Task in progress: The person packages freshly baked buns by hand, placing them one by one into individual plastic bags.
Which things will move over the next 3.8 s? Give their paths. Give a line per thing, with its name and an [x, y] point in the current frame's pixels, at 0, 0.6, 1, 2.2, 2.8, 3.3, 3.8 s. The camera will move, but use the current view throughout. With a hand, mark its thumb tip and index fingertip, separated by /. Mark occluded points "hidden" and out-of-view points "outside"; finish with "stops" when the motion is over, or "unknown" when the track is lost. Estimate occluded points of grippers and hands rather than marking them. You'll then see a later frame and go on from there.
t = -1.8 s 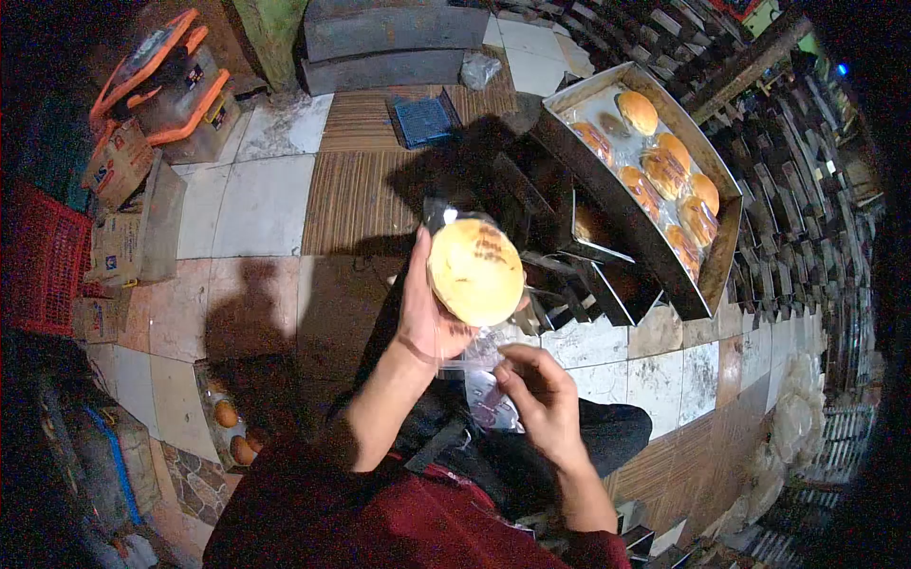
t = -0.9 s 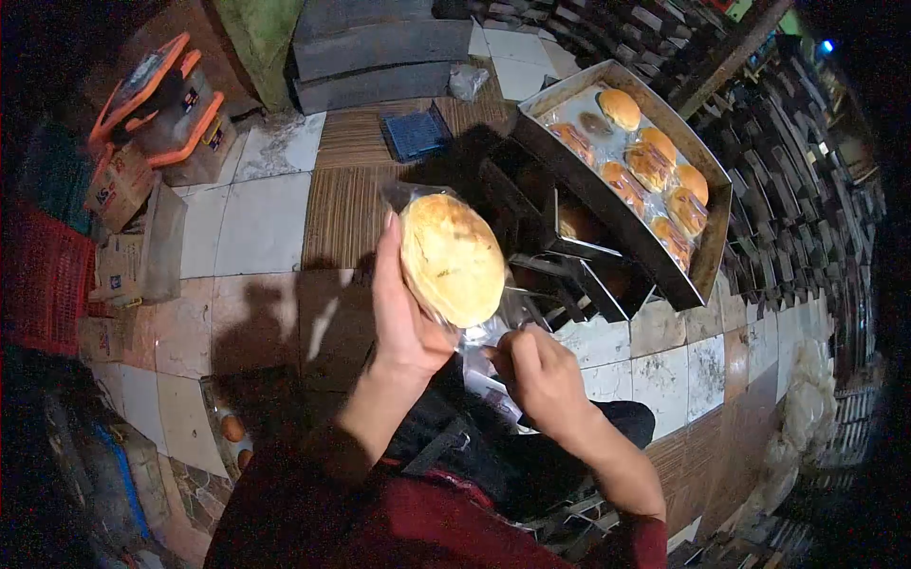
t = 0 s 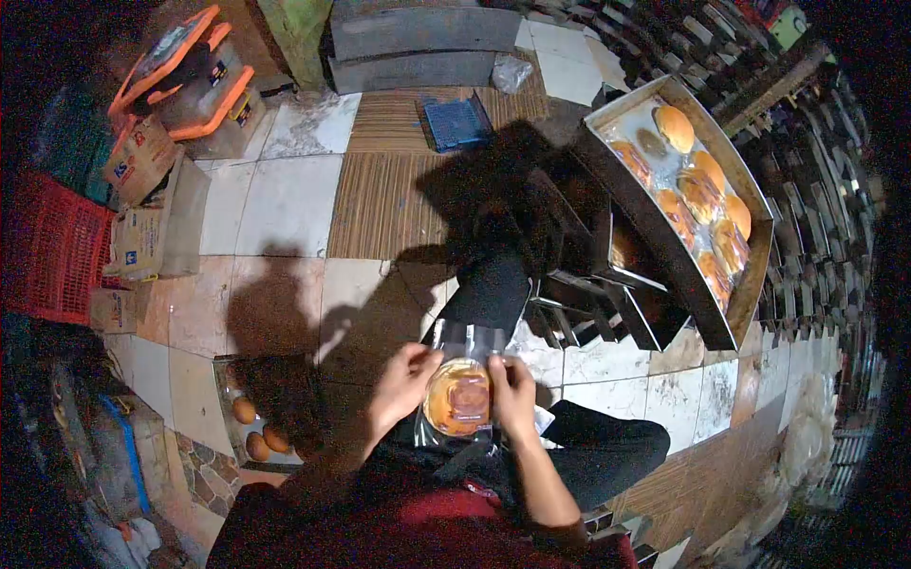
bun in clear printed bag: [460, 395] [474, 409] [462, 364] [657, 135] stops
clear printed plastic bag: hidden hidden hidden hidden hidden [575, 365] [588, 389]
left hand: [432, 353]/[424, 352] [500, 364]/[492, 362] [436, 361]/[441, 368] [518, 352]/[519, 356] [529, 327]/[531, 336] [517, 369]/[504, 351] [541, 409]/[527, 402]
right hand: [497, 360]/[494, 369] [548, 372]/[548, 383] [491, 410]/[520, 384] [532, 419]/[534, 411] [521, 434]/[516, 421] [628, 367]/[615, 367] [638, 373]/[638, 362]

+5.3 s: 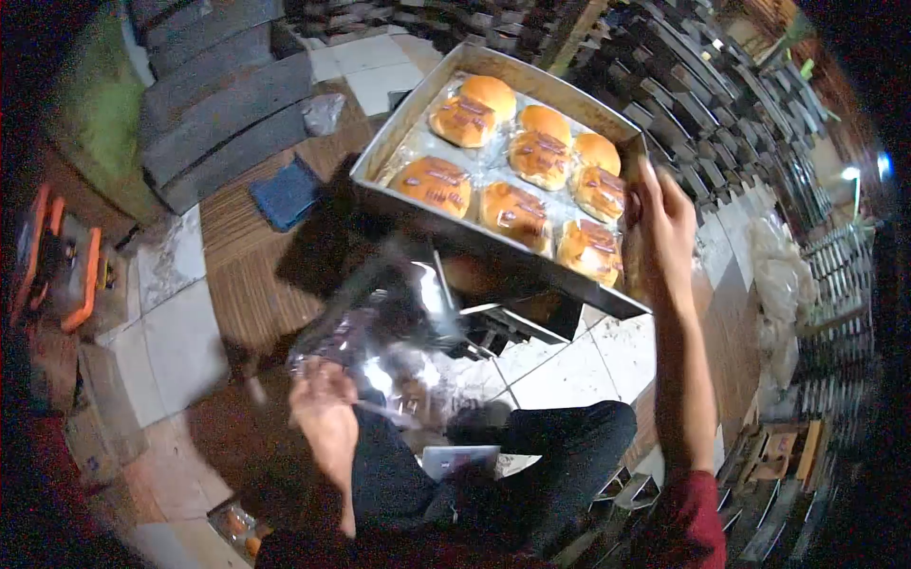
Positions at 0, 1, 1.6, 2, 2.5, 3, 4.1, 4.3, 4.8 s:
round golden bun: [595, 155] [609, 264] [472, 505] [516, 508] [408, 404] [390, 453] [365, 435] [313, 412] [348, 498]
clear printed plastic bag: [382, 324] [417, 358] [448, 463] [517, 500] [404, 395] [399, 450] [364, 408] [313, 391] [340, 497]
left hand: [315, 367]/[325, 363] [387, 378]/[388, 366] [439, 492]/[381, 417] [476, 523]/[471, 427] [341, 395]/[408, 367] [296, 464]/[370, 387] [285, 430]/[342, 391] [245, 436]/[295, 378] [298, 468]/[278, 448]
right hand: [644, 166]/[628, 191] [648, 226]/[610, 226] [461, 555]/[493, 503] outside/[530, 510] outside [468, 518]/[470, 510] [475, 554]/[474, 540] outside [414, 445]/[404, 450]

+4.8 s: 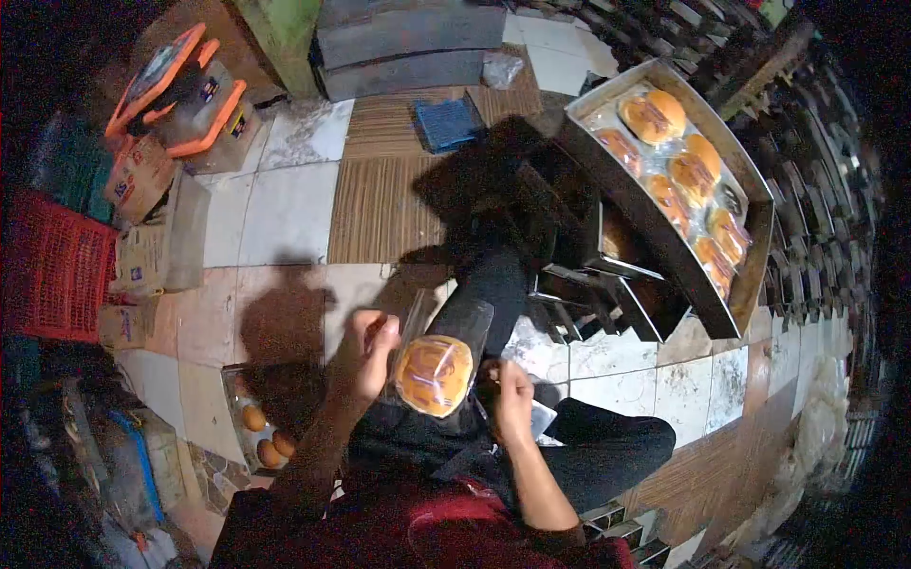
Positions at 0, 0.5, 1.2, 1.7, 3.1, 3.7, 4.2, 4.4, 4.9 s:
round golden bun: [434, 374] [458, 381] [535, 507] [505, 413] [711, 50] hidden hidden hidden hidden
clear printed plastic bag: [438, 363] [461, 367] [539, 493] [505, 413] [711, 50] hidden hidden hidden hidden
left hand: [391, 332]/[379, 306] [442, 325]/[433, 325] [498, 405]/[486, 395] [424, 382]/[424, 393] [431, 277]/[419, 285] [137, 272]/[151, 293] [205, 17]/[207, 33] outside/[215, 5] unknown
right hand: [503, 364]/[488, 368] [497, 348]/[488, 354] [568, 415]/[567, 420] [509, 420]/[529, 401] [695, 89]/[686, 82] outside unknown

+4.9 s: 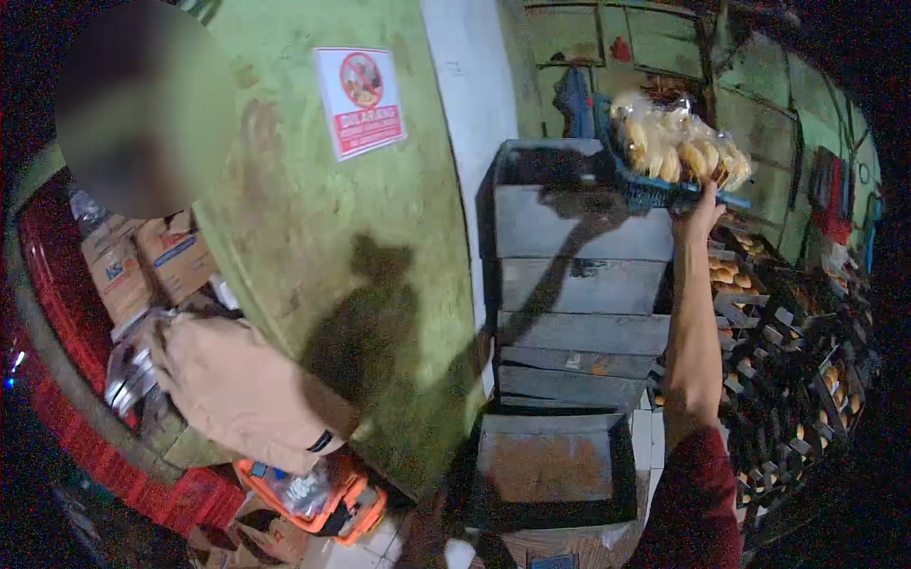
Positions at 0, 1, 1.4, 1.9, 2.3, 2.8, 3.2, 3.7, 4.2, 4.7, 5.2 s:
teal basket of bagged buns: [675, 159] outside outside [210, 548] [123, 422] [182, 502] [213, 523] [218, 458] [234, 437] [259, 444] [248, 447]
left hand: [440, 442]/[445, 432] outside outside outside unknown
right hand: [713, 179]/[713, 184] [537, 529]/[520, 529] outside [187, 497]/[189, 498] [99, 394]/[99, 389] [190, 490]/[196, 483] [235, 502]/[239, 499] [213, 426]/[216, 424] [262, 516]/[272, 514] [278, 547]/[292, 545] [283, 550]/[295, 542]

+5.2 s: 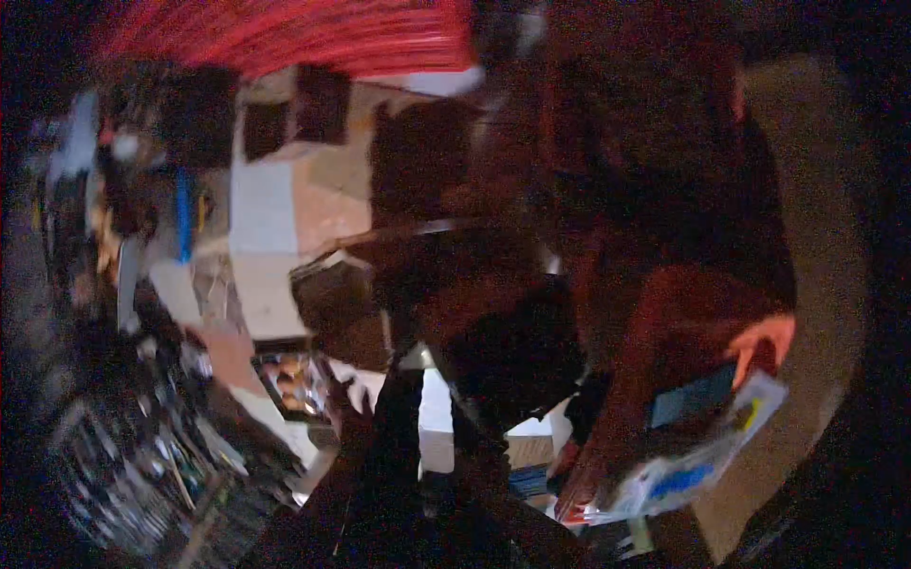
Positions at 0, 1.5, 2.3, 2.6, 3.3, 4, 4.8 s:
white lidded bucket: [317, 509] [317, 509] [322, 512] [326, 500] [331, 503] [321, 491] [323, 492]
stack of printed plastic bags: hidden [333, 515] [329, 514] [330, 502] [331, 510] [318, 498] [320, 499]
left hand: [409, 434]/[374, 406] [391, 510]/[394, 512] [344, 523]/[355, 517] [358, 507]/[352, 497] [355, 508]/[356, 505] [344, 500]/[344, 496] [344, 499]/[344, 495]
right hand: [468, 457]/[496, 439] [392, 459]/[388, 435] [313, 522]/[310, 519] [334, 523]/[330, 515] [336, 519]/[334, 514] [329, 507]/[328, 504] [329, 511]/[329, 510]

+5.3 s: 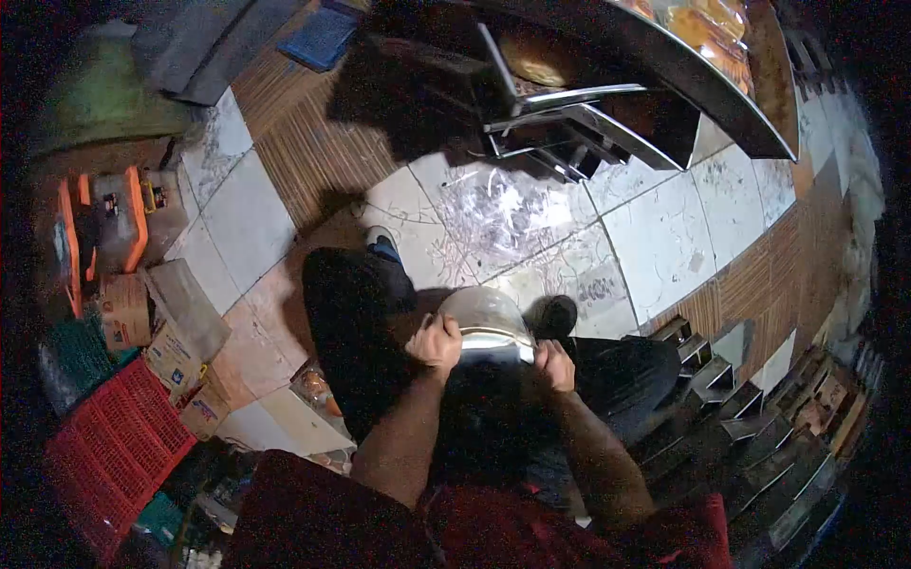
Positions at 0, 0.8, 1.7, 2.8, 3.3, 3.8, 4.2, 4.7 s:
white lidded bucket: [487, 341] [506, 350] [515, 345] [490, 346] stops
stack of printed plastic bags: [491, 374] [493, 373] [514, 339] [493, 342] stops
left hand: [447, 315]/[440, 315] [446, 317]/[446, 321] [427, 298]/[440, 314] stops
right hand: [544, 344]/[541, 346] [495, 372]/[500, 351] [549, 333]/[549, 342] stops

